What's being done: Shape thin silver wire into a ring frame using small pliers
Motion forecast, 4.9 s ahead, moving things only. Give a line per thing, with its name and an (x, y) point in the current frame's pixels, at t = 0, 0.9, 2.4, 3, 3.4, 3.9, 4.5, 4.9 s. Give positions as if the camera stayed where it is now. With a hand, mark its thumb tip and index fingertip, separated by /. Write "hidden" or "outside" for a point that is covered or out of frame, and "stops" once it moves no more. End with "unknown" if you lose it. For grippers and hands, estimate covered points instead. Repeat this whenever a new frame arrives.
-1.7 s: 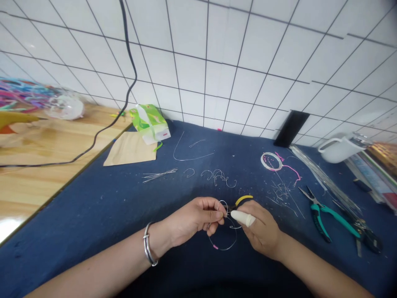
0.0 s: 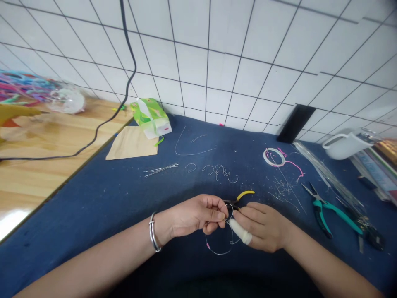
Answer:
silver wire ring frame: (226, 225) (225, 225) (227, 218) (228, 217) (228, 218) (228, 217) (226, 208) (225, 203)
left hand: (226, 217)/(228, 215) (225, 221)/(227, 216) (226, 211)/(225, 211) (226, 211)/(225, 211) (229, 215)/(229, 215) (230, 215)/(227, 217) (225, 203)/(222, 206) (223, 197)/(220, 200)
right hand: (245, 237)/(240, 231) (242, 225)/(235, 221) (240, 212)/(237, 209) (241, 210)/(240, 210) (242, 209)/(244, 214) (242, 208)/(243, 215) (243, 215)/(242, 199) (247, 212)/(241, 200)

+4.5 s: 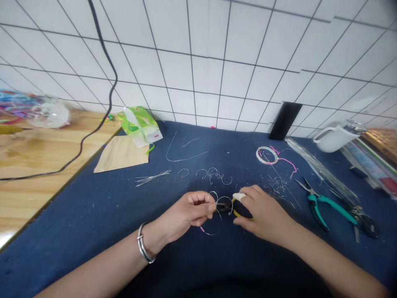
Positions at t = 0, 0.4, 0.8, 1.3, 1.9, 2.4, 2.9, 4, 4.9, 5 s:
silver wire ring frame: (218, 212) (216, 207) (215, 206) (216, 213) (222, 217) (217, 214) (217, 219) (219, 225) stops
yellow-handled small pliers: (233, 207) (231, 206) (231, 200) (239, 204) (240, 200) (243, 196) (233, 210) (230, 212) stops
right hand: (237, 217)/(235, 201) (242, 213)/(235, 201) (239, 208)/(234, 199) (236, 208)/(233, 203) (232, 209)/(230, 203) (238, 204)/(235, 199) (234, 214)/(229, 202) (234, 214)/(229, 202) (231, 220)/(227, 201) (231, 221)/(227, 202)

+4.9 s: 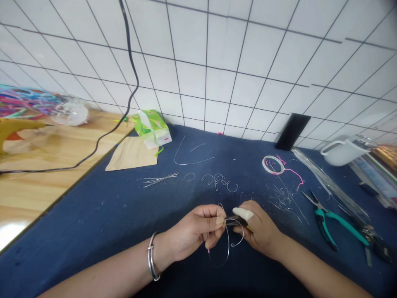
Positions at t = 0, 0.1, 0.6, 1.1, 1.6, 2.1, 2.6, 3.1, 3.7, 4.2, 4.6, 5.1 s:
left hand: (224, 219)/(223, 226) (224, 221)/(223, 225) (224, 221)/(223, 226) (225, 223)/(223, 228) (225, 223)/(222, 231) (225, 224)/(222, 229) (227, 225)/(224, 230) (226, 222)/(223, 229) (224, 227)/(221, 231) (224, 225)/(221, 231) (224, 227)/(219, 233) (225, 226)/(222, 231)

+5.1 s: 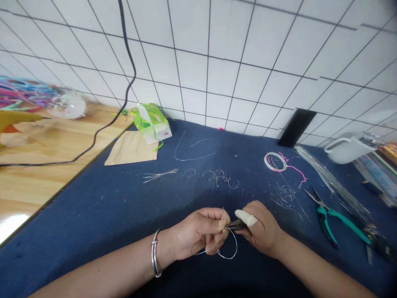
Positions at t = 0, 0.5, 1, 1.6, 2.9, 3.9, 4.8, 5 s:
silver wire ring frame: (225, 237) (225, 236) (225, 236) (227, 229) (225, 237) (229, 229) stops
left hand: (226, 223)/(223, 228) (226, 224)/(226, 228) (227, 222)/(224, 227) (226, 213)/(225, 223) (226, 222)/(223, 230) (226, 213)/(226, 221) stops

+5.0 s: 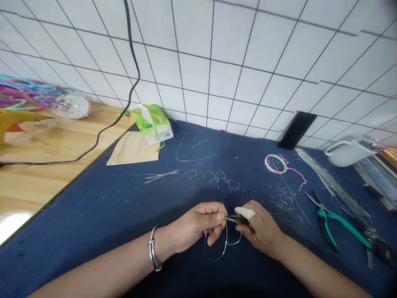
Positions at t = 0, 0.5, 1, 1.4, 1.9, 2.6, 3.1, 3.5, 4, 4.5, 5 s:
silver wire ring frame: (226, 232) (226, 233) (224, 234) (224, 236) (222, 243) (223, 242) (226, 233) (227, 230) (227, 232) (223, 242) (223, 246)
yellow-handled small pliers: (240, 219) (239, 221) (238, 222) (238, 221) (239, 227) (240, 225) (240, 218) (240, 217) (239, 219) (239, 224) (240, 228)
left hand: (225, 215)/(222, 225) (226, 217)/(224, 226) (227, 217)/(223, 226) (225, 220)/(221, 228) (226, 230)/(220, 234) (226, 227)/(219, 234) (228, 217)/(225, 226) (227, 214)/(225, 224) (227, 215)/(225, 224) (227, 225)/(224, 232) (227, 232)/(219, 239)
right hand: (238, 229)/(236, 209) (237, 230)/(235, 211) (236, 229)/(234, 211) (237, 229)/(234, 211) (239, 230)/(236, 216) (242, 226)/(238, 216) (239, 223)/(238, 211) (238, 224)/(237, 209) (238, 225)/(238, 211) (240, 226)/(238, 215) (245, 225)/(240, 222)

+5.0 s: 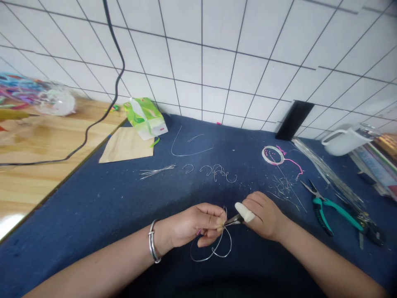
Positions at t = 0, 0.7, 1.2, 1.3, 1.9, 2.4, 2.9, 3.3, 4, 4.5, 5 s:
silver wire ring frame: (221, 237) (226, 236) (227, 220) (226, 219) (225, 229) (225, 225) (221, 217) (224, 218) stops
yellow-handled small pliers: (238, 219) (241, 216) (239, 206) (239, 204) (240, 211) (239, 211) (235, 201) (237, 205) stops
left hand: (225, 223)/(216, 230) (226, 221)/(222, 230) (224, 209)/(225, 211) (225, 211)/(225, 210) (225, 217)/(224, 224) (226, 217)/(223, 219) (221, 206)/(221, 211) (224, 206)/(224, 213) (226, 210)/(226, 212) stops
right hand: (243, 215)/(238, 213) (244, 214)/(240, 209) (239, 211)/(239, 199) (239, 211)/(238, 198) (243, 213)/(240, 204) (243, 211)/(240, 204) (238, 207)/(238, 198) (237, 214)/(234, 210) (238, 212)/(237, 218) (238, 209)/(235, 210) (237, 210)/(234, 211)

